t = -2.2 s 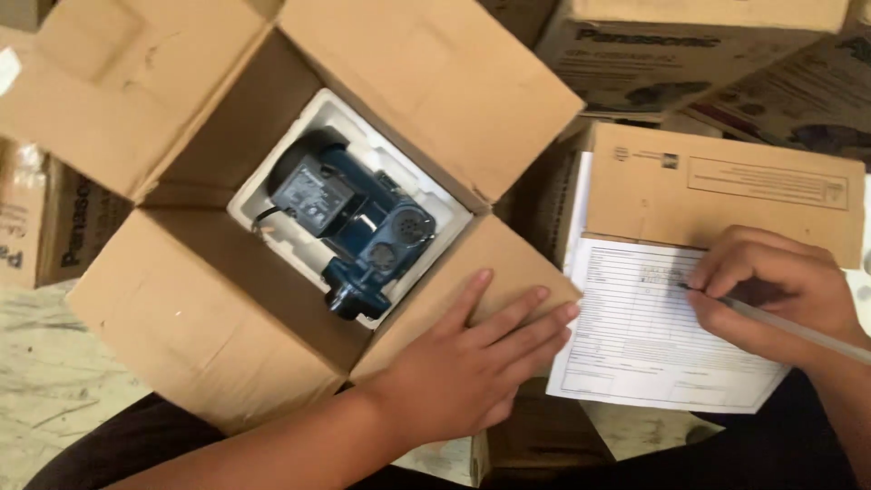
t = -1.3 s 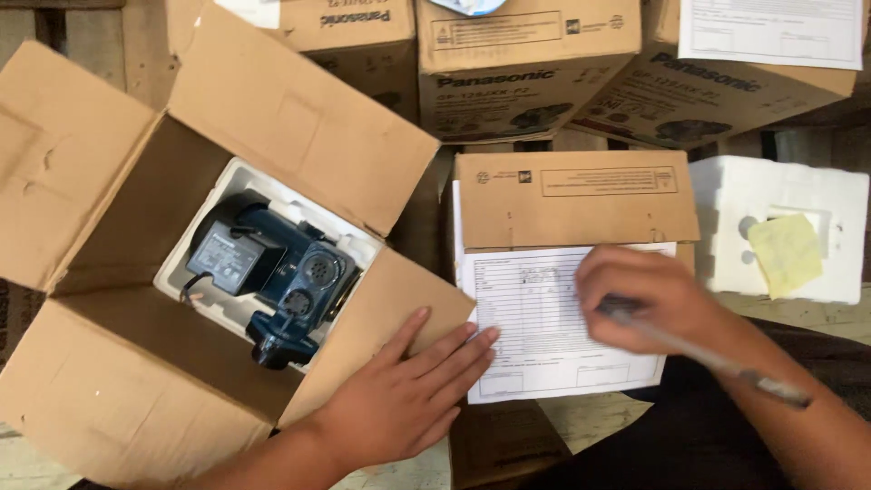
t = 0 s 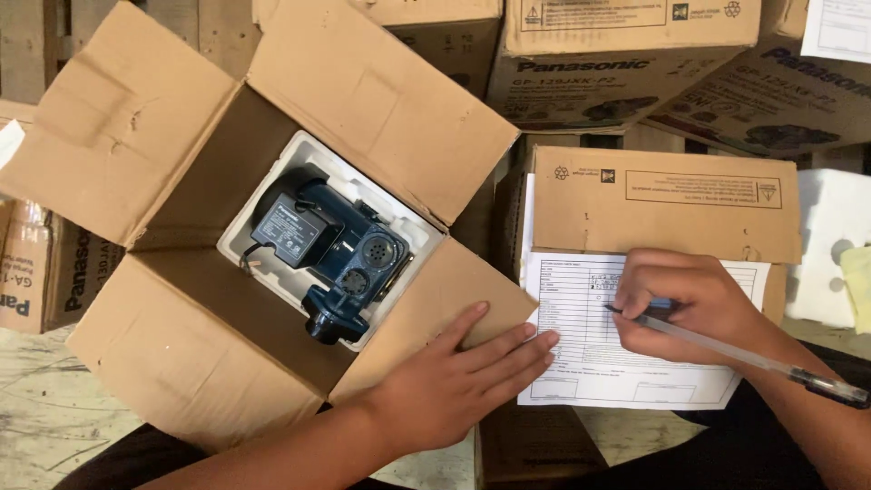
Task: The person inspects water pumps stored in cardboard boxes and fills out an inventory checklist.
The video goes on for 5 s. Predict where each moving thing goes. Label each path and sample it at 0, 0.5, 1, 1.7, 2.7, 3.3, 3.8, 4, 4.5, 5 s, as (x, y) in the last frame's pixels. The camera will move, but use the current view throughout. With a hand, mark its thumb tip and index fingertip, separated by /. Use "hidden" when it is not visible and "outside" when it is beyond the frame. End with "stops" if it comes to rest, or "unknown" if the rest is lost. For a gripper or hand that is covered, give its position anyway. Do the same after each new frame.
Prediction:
Panasonic GP-200JXK cardboard pump box: (286, 238) (286, 238) (292, 248) (316, 253) (292, 265) (298, 260) (312, 240) (309, 234) (282, 245) (282, 245)
clear pen with black cap: (735, 354) (738, 350) (749, 325) (713, 304) (707, 300) (702, 292) hidden hidden hidden (798, 348)
left hand: (488, 387)/(547, 359) (465, 212)/(465, 119) (487, 106)/(465, 93) (318, 312)/(332, 262) outside/(49, 182) (182, 207)/(218, 189) (198, 216)/(225, 204) (227, 233)/(257, 215) (312, 253)/(323, 230) (541, 406)/(584, 367)
right hand: (607, 314)/(637, 318) (609, 316)/(636, 321) (624, 305)/(648, 313) (619, 297)/(644, 302) (618, 294)/(642, 300) (625, 289)/(653, 291) unknown

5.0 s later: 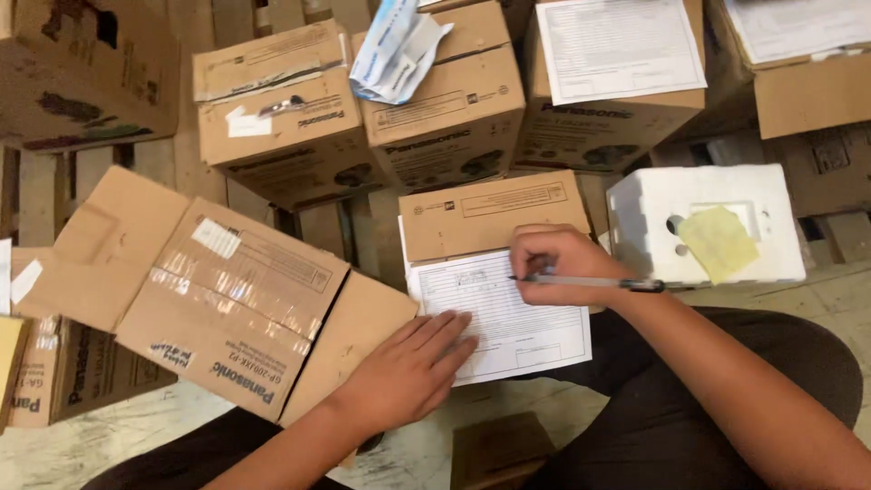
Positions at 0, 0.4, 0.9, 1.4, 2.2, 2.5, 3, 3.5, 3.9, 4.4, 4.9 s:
clear pen with black cap: (588, 282) (550, 286) (552, 293) (543, 298) (591, 293) (593, 295) (594, 294) (596, 294) (600, 278) (548, 308) (549, 307)
left hand: (452, 380)/(473, 340) (463, 375)/(481, 327) (459, 378)/(476, 328) (460, 377)/(477, 328) (461, 376)/(479, 326) (462, 376)/(479, 326) (462, 374)/(478, 326) (461, 375)/(478, 327) (454, 373)/(458, 324) (444, 377)/(442, 319) (448, 385)/(439, 326)
right hand: (520, 284)/(525, 282) (480, 284)/(492, 284) (480, 292)/(495, 291) (477, 295)/(496, 296) (518, 289)/(537, 291) (521, 287)/(540, 289) (522, 287)/(540, 287) (520, 287)/(542, 286) (522, 289)/(544, 284) (477, 304)/(493, 304) (484, 302)/(495, 302)

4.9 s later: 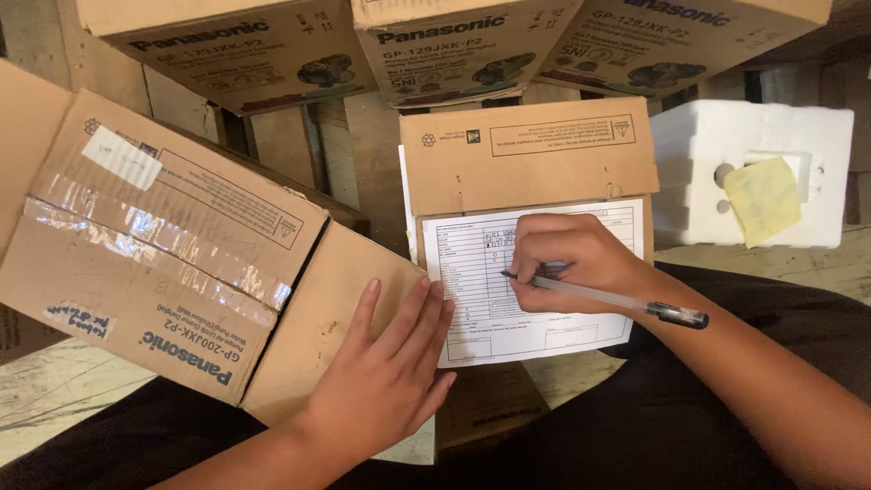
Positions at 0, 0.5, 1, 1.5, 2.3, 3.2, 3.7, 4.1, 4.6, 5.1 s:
clear pen with black cap: (604, 297) (603, 291) (605, 292) (607, 288) (659, 287) (666, 278) (646, 313) (627, 317) (621, 311) (674, 319)
right hand: (513, 278)/(530, 283) (510, 282)/(535, 288) (509, 286)/(535, 289) (512, 283)/(537, 285) (557, 279)/(595, 282) (559, 275)/(593, 277) (534, 305)/(557, 304) (525, 294)/(557, 301) (524, 293)/(551, 298) (562, 291)/(580, 295)

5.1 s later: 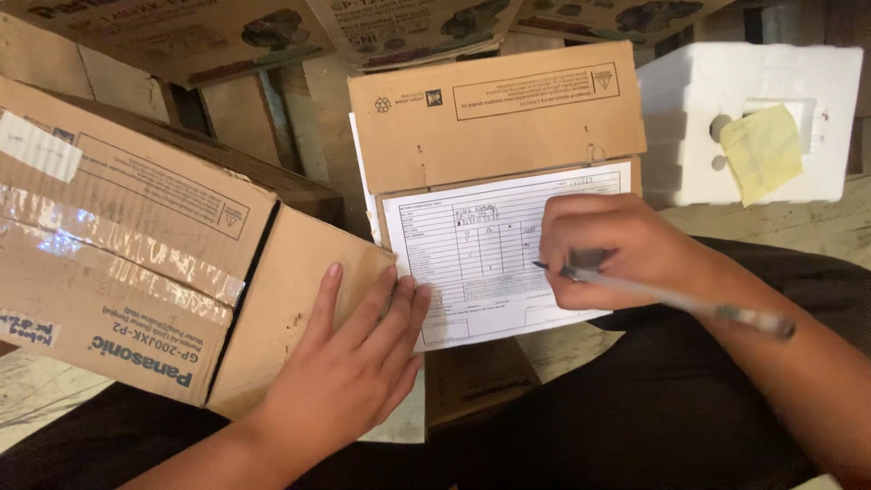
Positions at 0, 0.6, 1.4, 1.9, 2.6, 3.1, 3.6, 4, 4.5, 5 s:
clear pen with black cap: (664, 295) (639, 296) (622, 280) (622, 282) (632, 279) (631, 287) (636, 292) (657, 277) stops
left hand: (424, 357)/(426, 290) (428, 359)/(443, 281) stops
right hand: (541, 269)/(561, 273) (522, 272)/(551, 273) (516, 265)/(545, 272) (516, 265)/(547, 271) (520, 261)/(550, 265) (523, 265)/(566, 270) (530, 262)/(574, 269) (539, 263)/(583, 267) (536, 260)/(583, 263) (543, 257)/(586, 261)

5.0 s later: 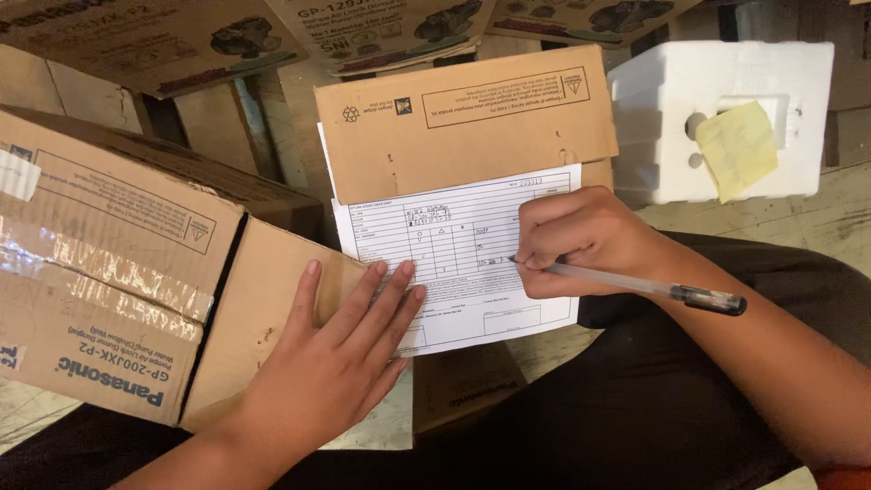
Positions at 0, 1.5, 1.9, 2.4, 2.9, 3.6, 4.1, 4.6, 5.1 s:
clear pen with black cap: (627, 282) (636, 276) (633, 278) (640, 277) (644, 280) (648, 283) (649, 284) (665, 266) (669, 265)
right hand: (518, 262)/(560, 265) (518, 267)/(568, 268) (518, 268)/(565, 266) (523, 268)/(566, 268) (523, 265)/(573, 262) (526, 268)/(577, 262) (529, 265)/(584, 262) (541, 272)/(586, 261) (546, 264)/(592, 257)

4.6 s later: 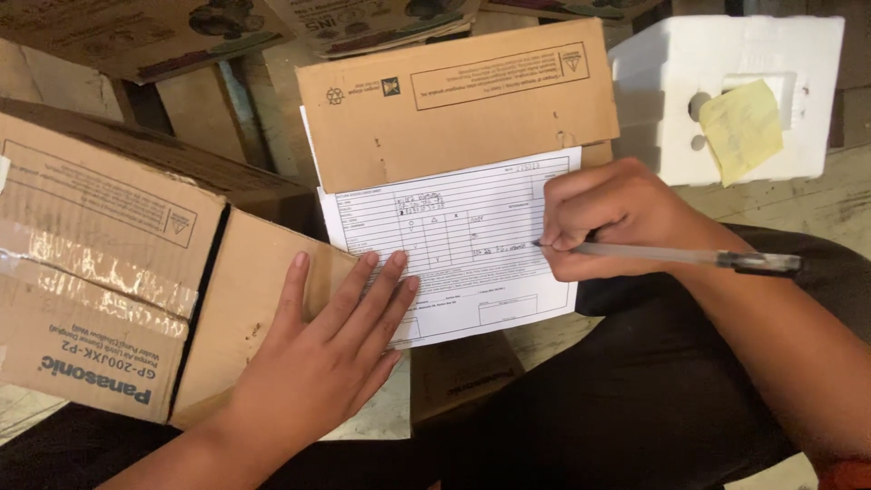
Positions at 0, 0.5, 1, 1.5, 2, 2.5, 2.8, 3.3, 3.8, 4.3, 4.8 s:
Panasonic GP-200JXK cardboard pump box: (75, 272) (75, 272) (75, 272) (75, 272) (75, 272) outside outside (27, 263) stops
clear pen with black cap: (667, 255) (671, 254) (671, 261) (674, 259) (699, 223) (543, 318) (538, 300) (550, 295) (575, 326) (597, 286) (556, 252)
white inventory checklist sheet: (456, 249) (456, 249) (456, 249) (456, 249) (456, 249) (456, 249) (456, 249) (456, 249) (456, 249) (472, 251) (474, 248)
left hand: (400, 354)/(413, 282) (402, 354)/(416, 282) (401, 354)/(415, 281) (400, 351)/(415, 280) (390, 351)/(400, 282) (331, 342)/(336, 273) (267, 355)/(279, 286) (86, 318)/(87, 196) (282, 321)/(334, 263) (338, 325)/(381, 283) (368, 316)/(403, 276)
right hand: (537, 262)/(584, 250) (542, 254)/(590, 247) (544, 251)/(592, 246) (545, 252)/(596, 245) (535, 239)/(570, 233) (474, 299)/(448, 222) (481, 284)/(455, 204) (484, 255)/(470, 205) (491, 259)/(471, 217) (502, 230)/(491, 206) (508, 239)/(529, 153)

